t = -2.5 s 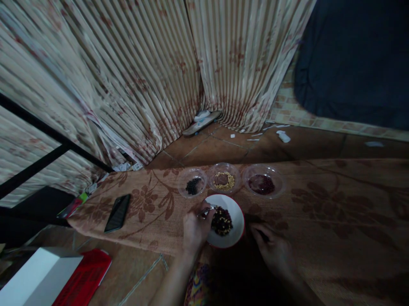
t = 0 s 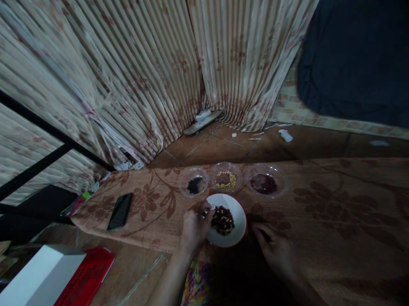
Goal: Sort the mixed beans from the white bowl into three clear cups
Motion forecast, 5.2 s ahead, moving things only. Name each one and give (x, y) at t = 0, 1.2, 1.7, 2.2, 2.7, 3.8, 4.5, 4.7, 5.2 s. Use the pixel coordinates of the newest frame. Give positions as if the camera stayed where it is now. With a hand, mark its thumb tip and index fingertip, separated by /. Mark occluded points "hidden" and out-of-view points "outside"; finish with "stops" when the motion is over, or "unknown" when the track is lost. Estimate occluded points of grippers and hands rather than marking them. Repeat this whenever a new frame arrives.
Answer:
metal tweezers: (205, 211) (206, 209) (206, 209) (203, 199) (205, 199) (209, 208) (209, 209) (209, 209) (195, 179)
left hand: (211, 210)/(213, 211) (212, 210)/(214, 210) (212, 209)/(214, 211) (209, 200)/(210, 200) (213, 198)/(214, 198) (217, 208)/(221, 208) (217, 208)/(220, 209) (217, 208)/(220, 208) (213, 184)/(215, 185)

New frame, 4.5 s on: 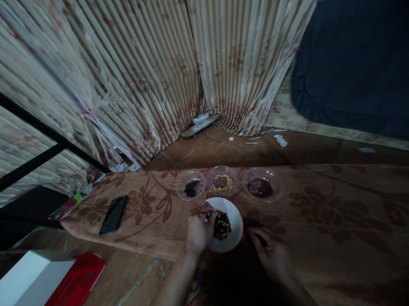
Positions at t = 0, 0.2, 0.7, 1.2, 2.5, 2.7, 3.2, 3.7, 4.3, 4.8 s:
metal tweezers: (206, 213) (206, 213) (193, 183) (198, 212) (202, 214) (200, 205) (195, 189) (201, 203) (204, 213) (206, 213)
left hand: (214, 212)/(217, 213) (214, 212)/(217, 212) (211, 188)/(212, 189) (205, 213)/(207, 212) (208, 215)/(209, 215) (207, 206)/(208, 206) (209, 192)/(210, 193) (211, 203)/(212, 203) (212, 215)/(215, 216) (214, 214)/(217, 215)

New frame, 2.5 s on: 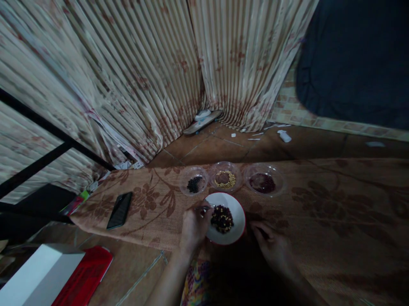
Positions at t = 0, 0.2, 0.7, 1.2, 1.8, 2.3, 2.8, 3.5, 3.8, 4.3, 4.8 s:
metal tweezers: (204, 208) (203, 200) (197, 185) (204, 198) (207, 208) stops
left hand: (210, 209)/(212, 209) (210, 200)/(210, 201) (211, 187)/(212, 188) (213, 197)/(214, 198) (215, 209)/(217, 210) (217, 209)/(219, 209) stops

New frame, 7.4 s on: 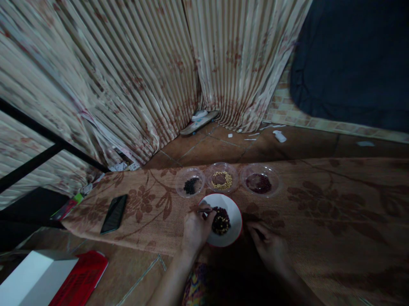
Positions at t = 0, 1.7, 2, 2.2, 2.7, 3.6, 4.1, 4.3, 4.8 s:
metal tweezers: (204, 210) (194, 188) (191, 181) (191, 188) (250, 237) (226, 216) (244, 232) (243, 231) (244, 224)
left hand: (213, 211)/(213, 211) (207, 189)/(209, 190) (207, 181)/(208, 183) (201, 190)/(206, 191) (235, 236)/(242, 231) (180, 221)/(183, 218) stops
right hand: (251, 228)/(244, 226) (250, 228)/(245, 228) (250, 228)/(244, 227) (250, 228)/(245, 227) (240, 241)/(243, 226) (218, 218)/(220, 214) (245, 237)/(246, 231) (244, 237)/(245, 231) (242, 231)/(242, 226)

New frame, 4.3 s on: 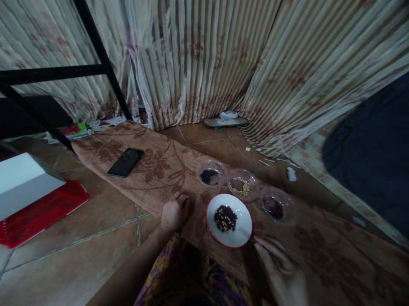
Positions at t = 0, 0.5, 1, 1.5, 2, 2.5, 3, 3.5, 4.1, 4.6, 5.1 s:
metal tweezers: (255, 241) (254, 235) (254, 234) (253, 232) (253, 232) (253, 231) (310, 231) (269, 239) (254, 239) (254, 238) (295, 233)
right hand: (258, 246)/(254, 241) (251, 240)/(249, 235) (252, 240)/(249, 236) (258, 239)/(254, 236) (253, 238)/(251, 234) (254, 238)/(251, 235) (309, 230)/(308, 228) (271, 242)/(271, 238) (255, 242)/(252, 239) (255, 243)/(251, 239) (292, 236)/(289, 234)

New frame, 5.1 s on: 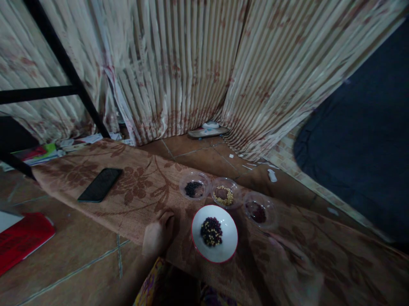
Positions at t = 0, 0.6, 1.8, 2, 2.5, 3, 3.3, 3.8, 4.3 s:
metal tweezers: (275, 237) (241, 248) (234, 242) (241, 230) (242, 228) (233, 245) stops
right hand: (271, 241)/(270, 239) (241, 252)/(239, 247) (234, 247)/(232, 242) (243, 231)/(243, 228) (244, 232)/(245, 229) (229, 247)/(227, 242) stops

